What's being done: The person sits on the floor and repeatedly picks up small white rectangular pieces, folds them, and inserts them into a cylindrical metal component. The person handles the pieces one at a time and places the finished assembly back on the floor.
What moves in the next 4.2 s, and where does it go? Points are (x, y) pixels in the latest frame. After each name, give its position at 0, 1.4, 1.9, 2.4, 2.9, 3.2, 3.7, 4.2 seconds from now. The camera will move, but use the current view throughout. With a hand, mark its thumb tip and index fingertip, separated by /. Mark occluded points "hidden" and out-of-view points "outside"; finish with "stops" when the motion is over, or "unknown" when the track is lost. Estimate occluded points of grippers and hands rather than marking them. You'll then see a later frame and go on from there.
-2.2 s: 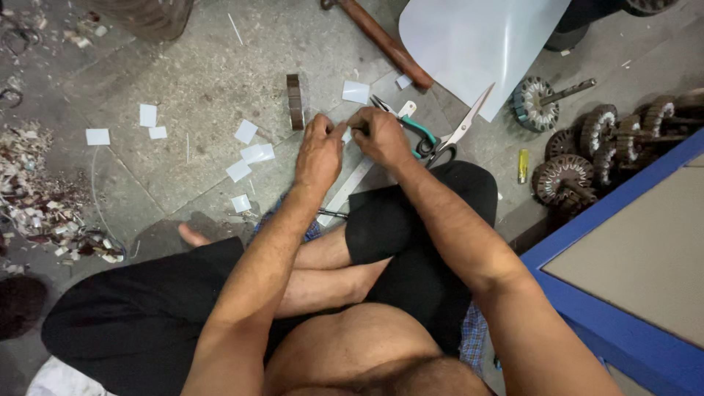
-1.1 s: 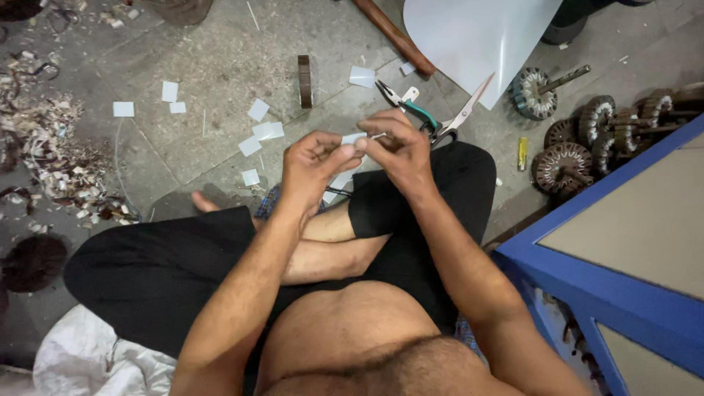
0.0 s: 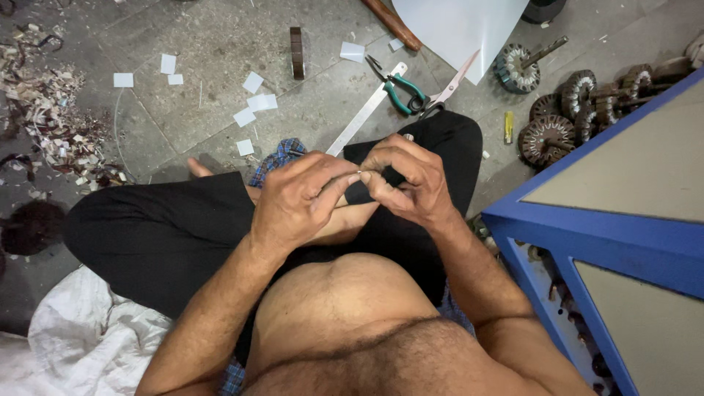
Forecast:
small white rectangular insulation piece: (360, 173) (343, 79) (341, 71) (339, 70) (343, 66) (345, 63) (367, 75) (380, 101)
green-handled pliers: (397, 87) (386, 87) (384, 79) (373, 80) (376, 75) (382, 72) (399, 66) (399, 66)
left hand: (354, 179)/(350, 168) (340, 80)/(345, 67) (345, 92)/(345, 79) (343, 94)/(346, 77) (338, 85)/(341, 53) (342, 80)/(345, 65) (364, 75)/(360, 72) (378, 102)/(377, 93)
right hand: (364, 172)/(370, 162) (386, 100)/(393, 80) (387, 92)/(372, 62) (379, 90)/(361, 67) (379, 84)/(368, 66) (384, 79)/(378, 64) (373, 76)/(374, 63) (386, 106)/(389, 94)

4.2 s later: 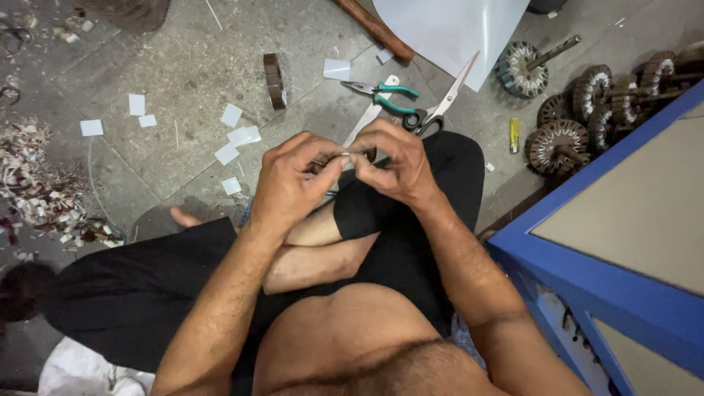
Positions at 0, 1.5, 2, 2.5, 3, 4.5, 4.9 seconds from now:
small white rectangular insulation piece: (347, 157) (319, 99) stops
green-handled pliers: (380, 95) (362, 102) (351, 108) (349, 117) (352, 116) (351, 117) (378, 109)
left hand: (343, 162)/(341, 152) (313, 119)/(316, 109) (321, 131)/(323, 107) (326, 127)/(323, 109) (322, 126)/(323, 110) (318, 118)/(319, 114) (303, 149)/(312, 126)
right hand: (355, 158)/(356, 146) (372, 105)/(367, 94) (351, 120)/(339, 98) (344, 122)/(342, 112) (349, 116)/(345, 108) (347, 117)/(343, 108) (337, 111)/(336, 90)

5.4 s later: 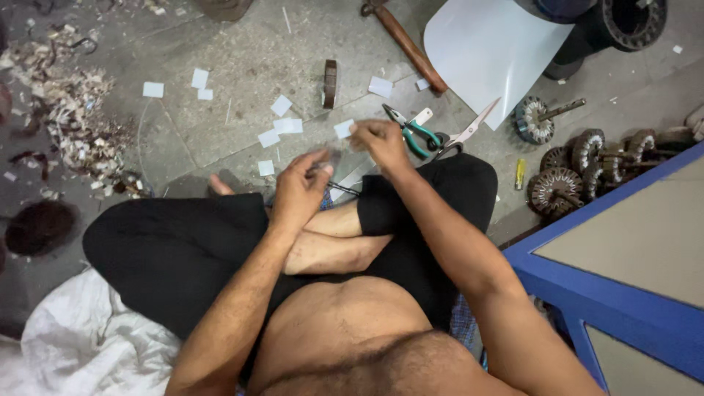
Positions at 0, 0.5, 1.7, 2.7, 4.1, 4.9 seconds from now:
small white rectangular insulation piece: (344, 129) (331, 202) (348, 246) (357, 244) (368, 253) (374, 252)
left hand: (330, 166)/(328, 148) (322, 200)/(325, 194) (340, 251)/(340, 239) (351, 245)/(347, 238) (359, 258)/(359, 247) (364, 258)/(363, 250)
right hand: (354, 128)/(351, 130) (348, 203)/(342, 193) (359, 243)/(357, 231) (366, 239)/(364, 231) (370, 251)/(376, 241) (373, 251)/(381, 239)

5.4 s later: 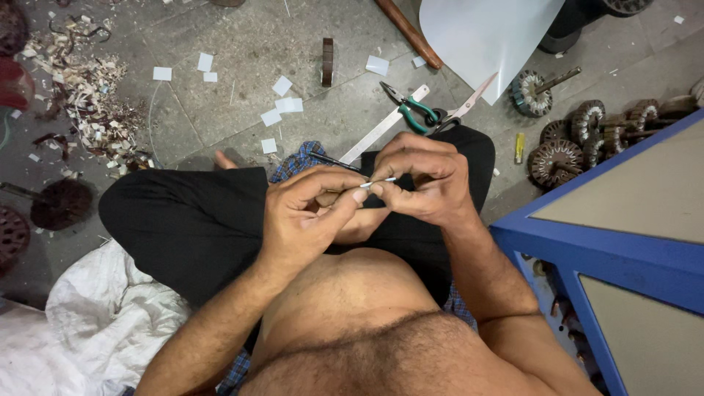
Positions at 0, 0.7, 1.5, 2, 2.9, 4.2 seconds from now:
small white rectangular insulation piece: (368, 184) (360, 187) (364, 187) (368, 182) (354, 150) (351, 106)
green-handled pliers: (405, 106) (405, 106) (405, 106) (405, 106) (405, 106) (373, 114)
left hand: (357, 193)/(359, 181) (348, 188)/(346, 181) (352, 189)/(353, 180) (350, 190)/(350, 178) (343, 150)/(340, 144) (348, 128)/(351, 115)
right hand: (374, 187)/(378, 176) (370, 190)/(370, 179) (373, 186)/(371, 179) (382, 186)/(385, 176) (400, 128)/(404, 120) (371, 120)/(364, 112)

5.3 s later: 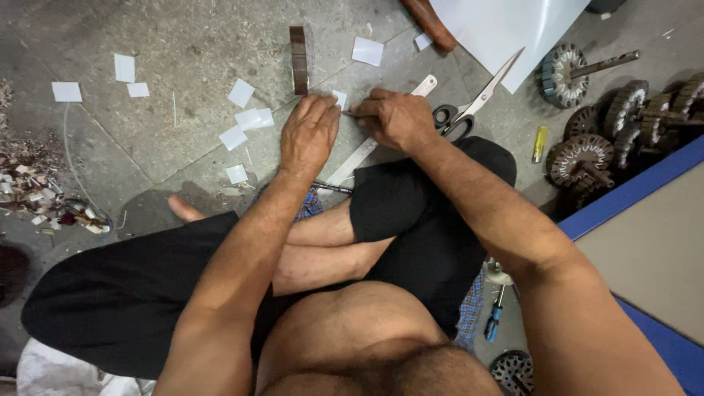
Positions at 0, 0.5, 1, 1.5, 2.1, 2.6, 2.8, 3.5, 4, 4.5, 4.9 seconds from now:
small white rectangular insulation piece: (339, 100) (338, 101) (337, 104) (337, 112) (330, 135) (327, 62) (316, 65) stops
green-handled pliers: (365, 117) (366, 107) (375, 90) (406, 90) stops
left hand: (337, 117)/(337, 108) (335, 115)/(336, 107) (324, 119)/(331, 89) (335, 118)/(330, 100) (324, 131)/(318, 128) (318, 83)/(297, 57) (313, 92)/(298, 73) (316, 99)/(302, 79) (303, 89)/(293, 74) (292, 80)/(296, 63) (292, 79)/(295, 62)
right hand: (364, 124)/(357, 112) (366, 115)/(358, 101) (365, 100)/(364, 81) (348, 118)/(349, 107) (336, 153)/(332, 126) (329, 66)/(331, 52) (322, 66)/(319, 54) (321, 81)/(319, 68) (324, 75)/(326, 55) (321, 74)/(322, 63) (322, 73)/(322, 62)

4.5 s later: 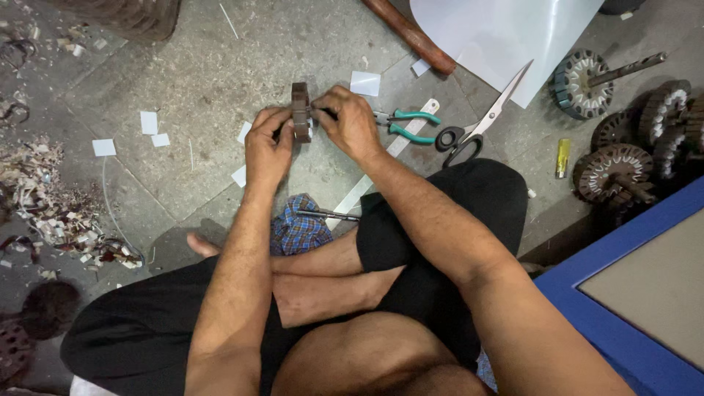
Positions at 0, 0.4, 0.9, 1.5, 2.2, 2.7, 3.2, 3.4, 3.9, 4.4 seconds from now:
small white rectangular insulation piece: (308, 108) (307, 108) (303, 110) (304, 113) (301, 114) (300, 117) (303, 118) (303, 119) (304, 123) hidden
brown cylindrical slotted metal stator core: (300, 112) (302, 111) (300, 111) (301, 117) (299, 121) (302, 123) (319, 122) (321, 122) (319, 119) (307, 129)
left hand: (289, 123)/(292, 107) (289, 122)/(290, 107) (287, 120)/(290, 108) (291, 117)/(293, 110) (291, 117)/(291, 101) (290, 120)/(290, 100) (287, 116)/(290, 106) (283, 120)/(284, 111) (294, 141)/(295, 124) (318, 169)/(295, 125)
right hand: (317, 114)/(317, 105) (317, 114)/(316, 104) (318, 119)/(313, 109) (316, 113)/(317, 114) (311, 110)/(309, 106) (310, 114)/(307, 110) (320, 112)/(317, 110) (326, 118)/(322, 115) (329, 126)/(322, 116) (320, 138)/(317, 129)

